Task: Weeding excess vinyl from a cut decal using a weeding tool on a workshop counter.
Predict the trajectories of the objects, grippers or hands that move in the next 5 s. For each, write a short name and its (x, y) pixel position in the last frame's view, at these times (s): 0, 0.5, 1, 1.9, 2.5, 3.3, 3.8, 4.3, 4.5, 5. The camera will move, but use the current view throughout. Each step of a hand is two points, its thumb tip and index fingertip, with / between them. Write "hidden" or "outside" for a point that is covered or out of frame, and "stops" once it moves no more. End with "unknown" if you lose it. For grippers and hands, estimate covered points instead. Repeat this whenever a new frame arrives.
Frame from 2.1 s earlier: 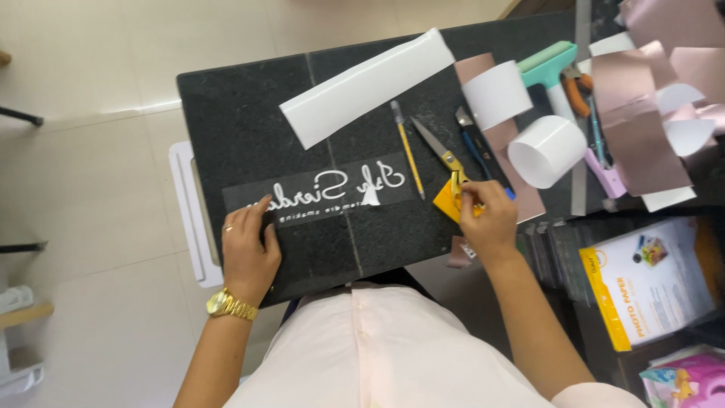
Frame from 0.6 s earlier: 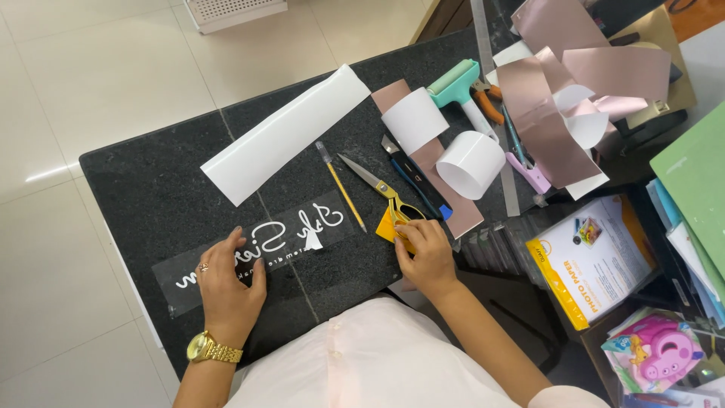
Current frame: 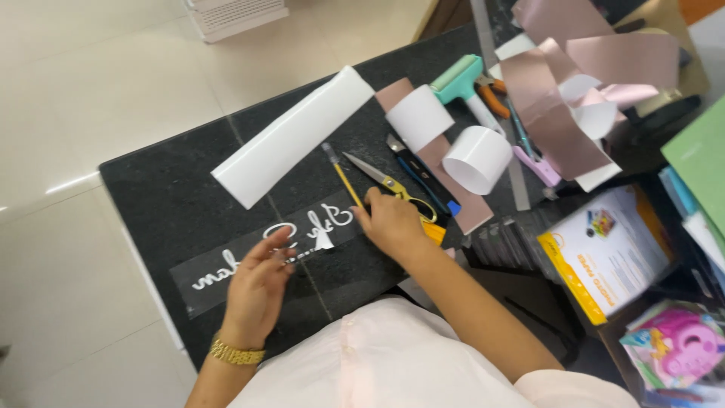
yellow weeding pen with clear cap: (347, 184) (365, 229) (363, 220) (356, 223) (360, 221) (362, 226) (364, 225) (360, 227) stops
left hand: (283, 255)/(287, 231) (278, 263)/(285, 244) (274, 267)/(283, 254) (285, 267)/(289, 255) (281, 267)/(280, 253) (274, 271)/(278, 258) (280, 277)/(281, 260) (287, 276)/(288, 260) (286, 276)/(287, 262) (289, 282)/(287, 261)
right hand: (353, 208)/(370, 204) (324, 237)/(324, 227) (322, 239)/(324, 237) (314, 248)/(315, 244) (321, 244)/(322, 238) (319, 251)/(316, 244) (321, 253)/(318, 246) (315, 258)/(312, 253) (314, 261)/(310, 256) (314, 265)/(312, 260)

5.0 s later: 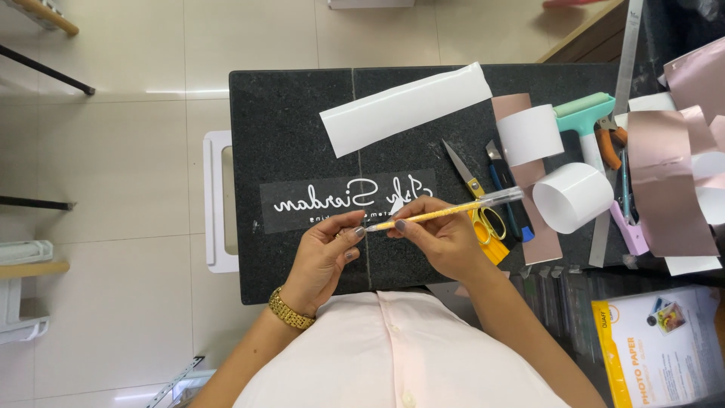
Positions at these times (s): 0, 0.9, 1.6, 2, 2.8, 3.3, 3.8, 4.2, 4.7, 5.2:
yellow weeding pen with clear cap: (444, 211) (429, 208) (413, 202) (409, 190) (400, 185) (399, 187) (399, 187) (399, 188) (399, 187) (413, 185)
left hand: (365, 232)/(366, 214) (343, 242)/(341, 223) (336, 234)/(340, 228) (336, 237)/(337, 226) (335, 238)/(336, 214) (334, 239)/(340, 234) (337, 239)/(345, 234) stops
right hand: (394, 225)/(392, 221) (383, 211)/(391, 206) (374, 219)/(380, 214) (372, 215)/(380, 208) (366, 217)/(370, 207) (365, 217)/(371, 208) (368, 216)/(372, 207) (368, 216)/(372, 207) (367, 217)/(371, 207) (374, 202)/(373, 195)

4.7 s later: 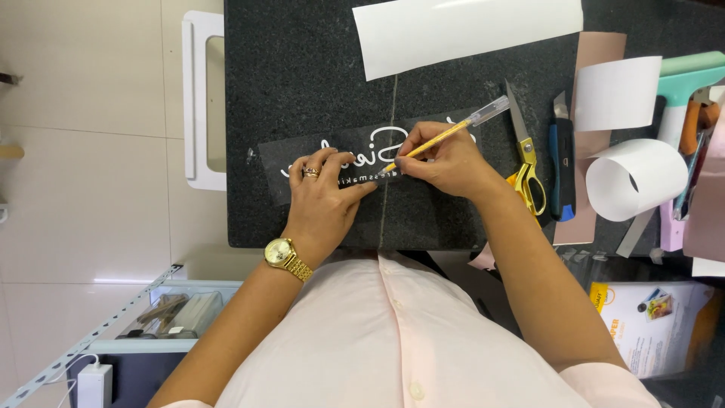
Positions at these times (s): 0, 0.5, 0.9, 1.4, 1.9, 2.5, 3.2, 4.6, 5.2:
yellow weeding pen with clear cap: (445, 135) (465, 137) (508, 170) (420, 228) (415, 226) (415, 228) (418, 229) (419, 233) (422, 235)
left hand: (360, 185)/(368, 181) (362, 186)/(368, 182) (356, 187)/(363, 182) (359, 186)/(360, 153) (359, 186)/(359, 152) (358, 188)/(359, 153) (359, 187)/(359, 156) (357, 188)/(366, 169) (358, 188)/(361, 163)
right hand: (396, 165)/(403, 153) (411, 150)/(410, 139) (444, 159)/(458, 153) (382, 194)/(391, 197) stops

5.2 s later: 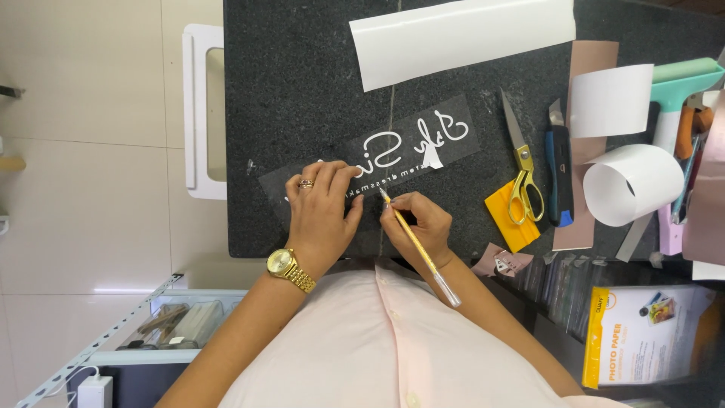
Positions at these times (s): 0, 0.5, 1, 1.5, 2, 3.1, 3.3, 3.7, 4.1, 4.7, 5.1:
clear decal sheet with white lettering: (369, 162) (369, 162) (370, 163) (364, 167) (362, 175) (356, 124) (374, 132) (368, 150) (377, 152) (376, 166) (379, 166)
yellow weeding pen with clear cap: (419, 247) (418, 246) (418, 246) (462, 229) (467, 223) (486, 115) stops
left hand: (356, 198)/(360, 173) (356, 198)/(360, 173) (356, 197)/(363, 176) (353, 203)/(354, 179) (348, 208)/(351, 194) (352, 76)/(338, 74) (351, 89)/(337, 94) (359, 116)/(344, 118) (367, 121)/(357, 118) (364, 139)/(356, 129) (365, 136)/(354, 134)
right hand: (386, 204)/(391, 206) (385, 203)/(390, 204) (384, 204)/(390, 206) (443, 178)/(439, 175) (440, 185)/(433, 176) (478, 142)/(492, 154) (441, 118)/(453, 103) (380, 126)/(386, 124) (374, 132)/(378, 127) (373, 134)/(377, 138) (380, 131)/(380, 131)

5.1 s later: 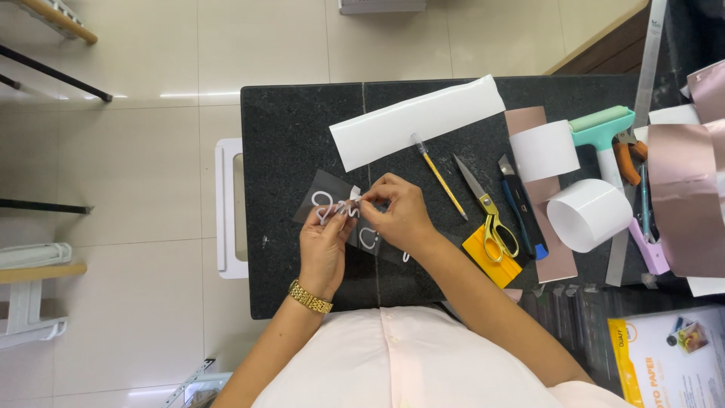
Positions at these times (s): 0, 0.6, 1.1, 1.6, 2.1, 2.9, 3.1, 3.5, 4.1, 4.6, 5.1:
left hand: (348, 208)/(340, 207) (347, 209)/(338, 207) (349, 207)/(342, 206) (348, 204)/(343, 204) (352, 207)/(340, 199) (328, 229)/(343, 208) (333, 230)/(347, 205) (338, 229)/(348, 206) (337, 234)/(346, 207) (339, 216)/(346, 211) (342, 215)/(346, 213)
right hand: (359, 202)/(360, 203) (366, 203)/(366, 198) (365, 196)/(367, 195) (367, 190)/(373, 191) (366, 193)/(371, 192) (356, 195)/(359, 195) stops

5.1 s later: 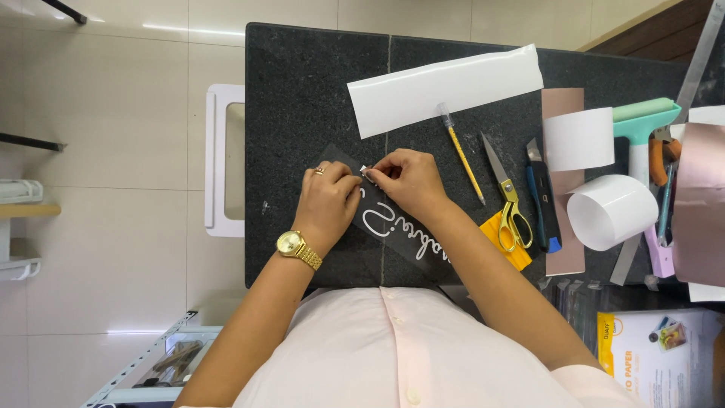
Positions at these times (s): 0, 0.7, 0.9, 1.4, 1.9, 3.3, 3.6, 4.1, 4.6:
left hand: (355, 187)/(360, 185) (355, 201)/(366, 183) (354, 203)/(365, 185) (354, 211)/(366, 183) stops

